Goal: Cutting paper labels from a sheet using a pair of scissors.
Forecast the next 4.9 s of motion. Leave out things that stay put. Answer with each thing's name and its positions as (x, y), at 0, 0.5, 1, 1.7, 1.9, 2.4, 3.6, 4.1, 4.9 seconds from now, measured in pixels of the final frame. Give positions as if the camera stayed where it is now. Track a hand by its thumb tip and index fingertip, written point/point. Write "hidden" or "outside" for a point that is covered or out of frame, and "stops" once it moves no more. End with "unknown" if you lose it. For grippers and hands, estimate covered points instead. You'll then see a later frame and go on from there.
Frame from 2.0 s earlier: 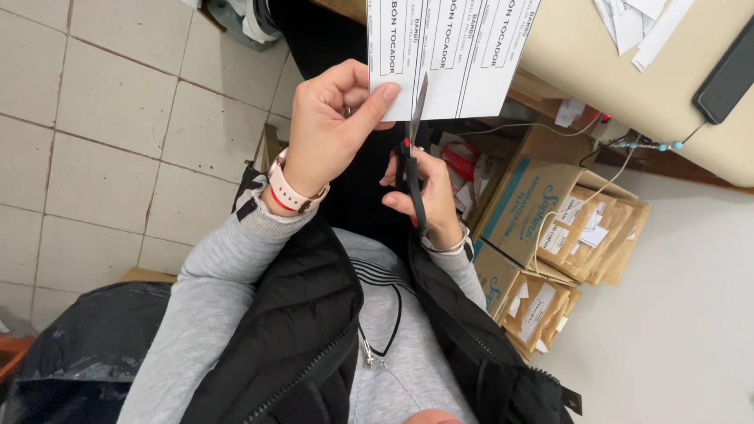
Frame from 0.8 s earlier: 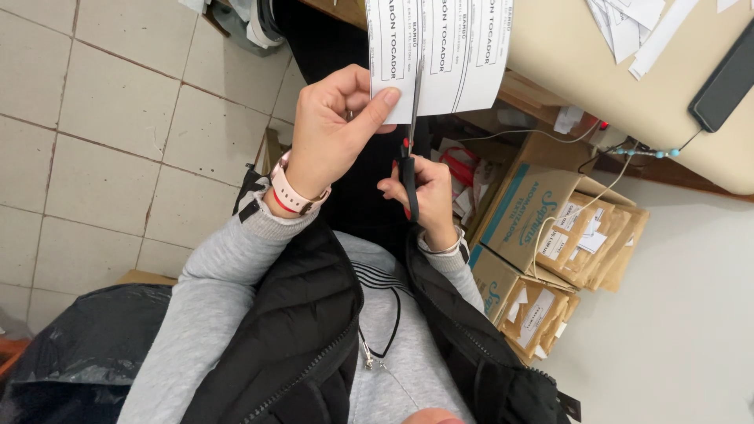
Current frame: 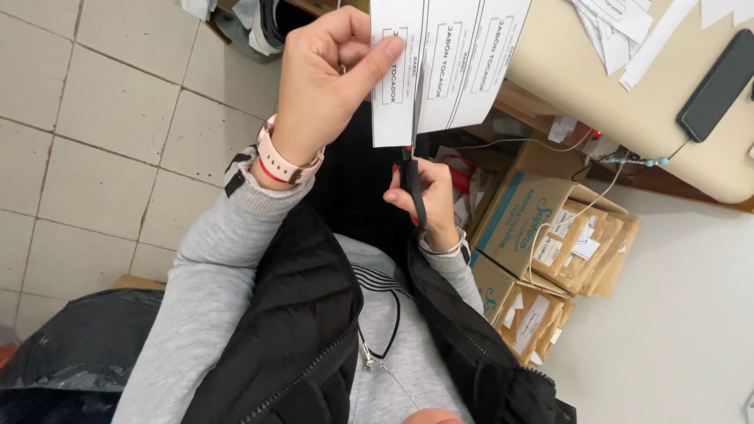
black and red scissors: (410, 151) (411, 150) (409, 150) (417, 147) (417, 146) (412, 143) (423, 140) (420, 138) (421, 103)
white printed label sheet: (442, 66) (444, 63) (445, 63) (453, 70) (442, 68) (441, 62) (442, 81) (425, 87) (439, 30)
left hand: (394, 43)/(386, 51) (397, 46)/(392, 51) (396, 52)/(391, 57) (404, 75)/(398, 80) (405, 76)/(399, 80) (406, 41)/(388, 57) (414, 66)/(394, 80) (411, 68)/(397, 77) (388, 56)/(399, 39)
right hand: (385, 194)/(395, 187) (383, 183)/(395, 181) (382, 187)/(393, 180) (383, 180)/(393, 175) (382, 177)/(393, 176) (382, 184)/(395, 181) (386, 180)/(393, 161) (383, 174)/(394, 164) (399, 137)/(408, 135)

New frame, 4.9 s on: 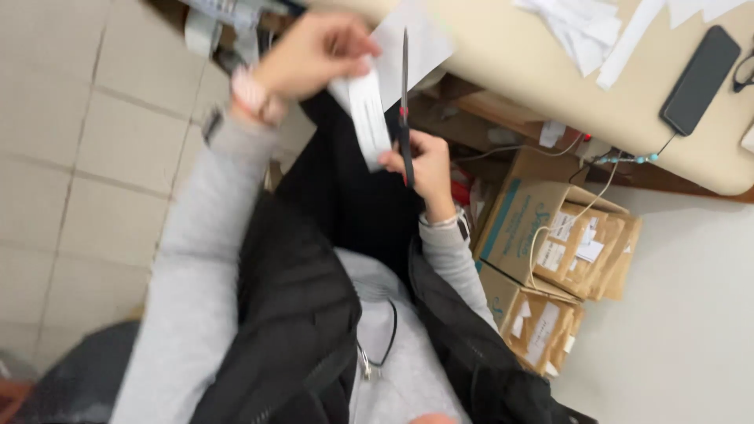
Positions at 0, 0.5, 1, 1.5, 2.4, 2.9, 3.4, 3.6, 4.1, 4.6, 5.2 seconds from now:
black and red scissors: (404, 115) (405, 59) (436, 40) (479, 13) (622, 58) (506, 71) (466, 91) (470, 100) (524, 117) (500, 101) (370, 160)
white printed label sheet: (412, 47) (357, 95) hidden hidden hidden hidden (393, 120) (409, 151) (411, 114) (394, 125) (330, 39)
white paper label strip: (369, 115) (368, 139) (306, 12) (316, 24) (565, 39) hidden hidden hidden hidden hidden hidden
left hand: (366, 74)/(376, 58) (353, 92)/(359, 61) outside (238, 1)/outside outside outside (358, 114)/(378, 114) (389, 127)/(413, 123) outside (374, 116)/(374, 106) (317, 45)/(313, 57)
right hand: (386, 149)/(395, 147) (373, 89)/(388, 87) outside (414, 36)/(426, 35) (615, 31)/(626, 48) (461, 89)/(470, 95) (418, 133)/(427, 126) (415, 144)/(430, 134) (453, 129)/(471, 129) (442, 118)/(449, 118) (354, 206)/(363, 184)

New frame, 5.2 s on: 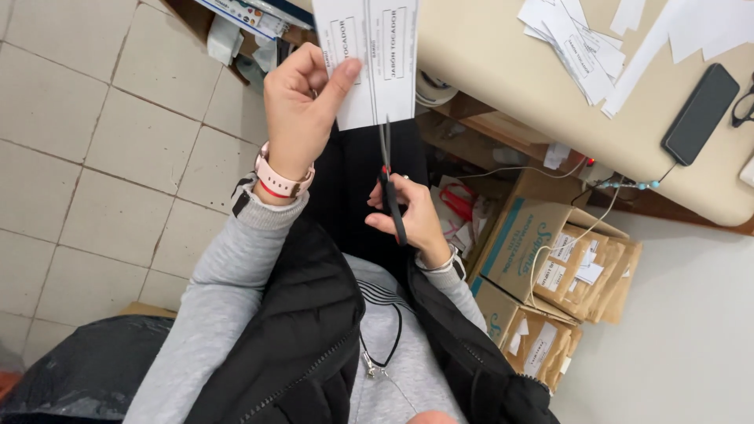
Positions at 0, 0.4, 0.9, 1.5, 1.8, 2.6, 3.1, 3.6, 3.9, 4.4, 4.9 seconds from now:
black and red scissors: (386, 174) (388, 167) (387, 167) (386, 167) (387, 164) (387, 161) (395, 162) (401, 161) (400, 159) (398, 158) (391, 161)
white printed label sheet: (370, 61) (386, 74) (386, 77) (385, 76) (383, 76) (384, 73) (401, 83) (406, 89) (401, 86) (399, 86) (393, 85)
left hand: (352, 64)/(346, 74) (364, 77)/(358, 87) (365, 77)/(361, 87) (363, 78)/(357, 90) (362, 76)/(358, 86) (364, 77)/(358, 89) (379, 100)/(367, 113) (385, 109)/(371, 120) (383, 109)/(372, 120) (380, 110)/(371, 120) (373, 67)/(368, 76)
right hand: (367, 218)/(377, 196) (367, 210)/(376, 195) (367, 209)/(375, 194) (366, 205)/(378, 197) (366, 200)/(378, 198) (365, 193)/(377, 196) (370, 198)/(380, 191) (372, 190)/(379, 187) stops

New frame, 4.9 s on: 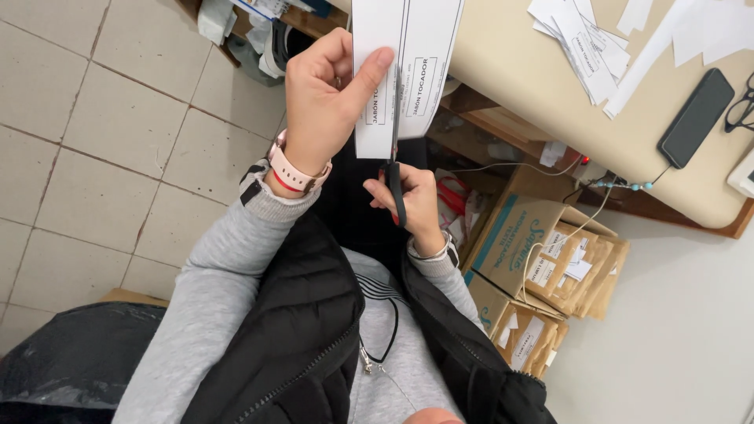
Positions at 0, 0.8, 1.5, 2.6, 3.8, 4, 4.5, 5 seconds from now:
black and red scissors: (394, 153) (396, 153) (403, 150) (412, 147) (471, 13) (518, 21) (693, 115) (552, 97)
white printed label sheet: (403, 75) (406, 77) (419, 94) (426, 106) (481, 8) (481, 8) (481, 8) (466, 34)
white paper label strip: hidden hidden hidden hidden outside (436, 43) (584, 71) (562, 69)
left hand: (385, 56)/(379, 64) (391, 67)/(384, 76) (404, 85)/(401, 89) (414, 102)/(410, 106) outside (444, 25)/(423, 25) (470, 50)/(469, 20) (437, 57)/(458, 44)
right hand: (368, 181)/(379, 186) (368, 185)/(380, 187) (374, 178)/(381, 179) (382, 176)/(384, 171) (436, 32)/(441, 54) (464, 44)/(473, 43) (642, 96)/(642, 99) (547, 113)/(559, 112)

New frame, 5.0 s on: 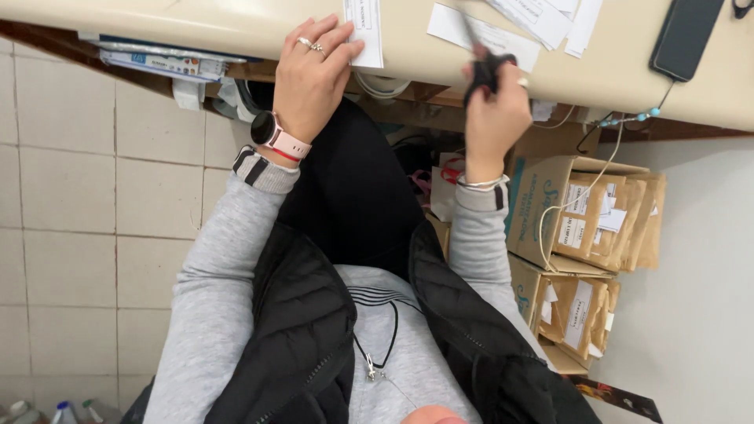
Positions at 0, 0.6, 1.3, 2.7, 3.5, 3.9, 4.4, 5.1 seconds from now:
black and red scissors: (481, 53) (429, 67) (352, 173) (348, 174) (346, 170) (346, 169) (354, 162) (355, 163)
white printed label sheet: (364, 29) (371, 48) (275, 86) (274, 100) (271, 100) (270, 101) (302, 108) (302, 113)
left hand: (345, 62)/(356, 43) (350, 101)/(362, 85) (270, 87)/(271, 85) (271, 101)/(273, 97) (268, 101)/(269, 99) (267, 102)/(267, 98) (302, 124)/(298, 134) (305, 128)/(307, 128)
right hand: (483, 71)/(494, 66) (384, 106)/(392, 105) (344, 227)/(346, 195) (342, 227)/(347, 203) (336, 218)/(348, 208) (336, 212)/(346, 206) (343, 216)/(349, 188) (339, 210)/(351, 196)

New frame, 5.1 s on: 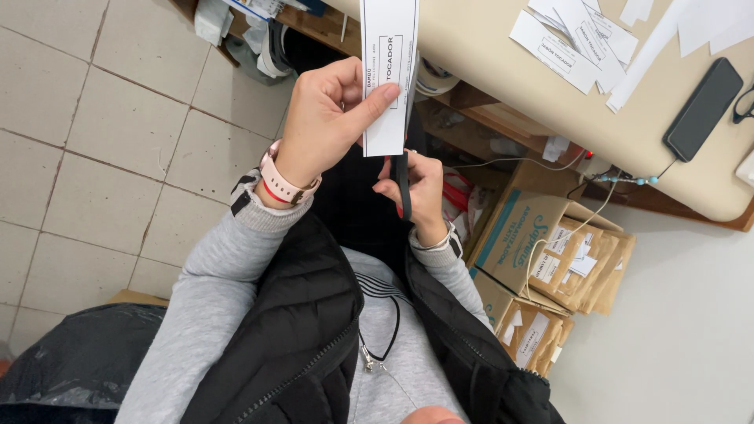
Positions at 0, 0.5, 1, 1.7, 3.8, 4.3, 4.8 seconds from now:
black and red scissors: (404, 144) (401, 141) (401, 141) (403, 151) (410, 3) (455, 100) (458, 134)
white printed label sheet: (388, 75) (385, 74) (382, 73) (383, 109) hidden (362, 79) (398, 97)
left hand: (391, 91)/(389, 92) (388, 92)/(389, 87) (387, 87)/(388, 75) (386, 85)/(383, 89) unknown
right hand: (376, 185)/(385, 175) (373, 180)/(383, 175) (371, 179)/(383, 173) (377, 190)/(377, 168) outside (405, 126)/(414, 114) (403, 154)/(407, 149)

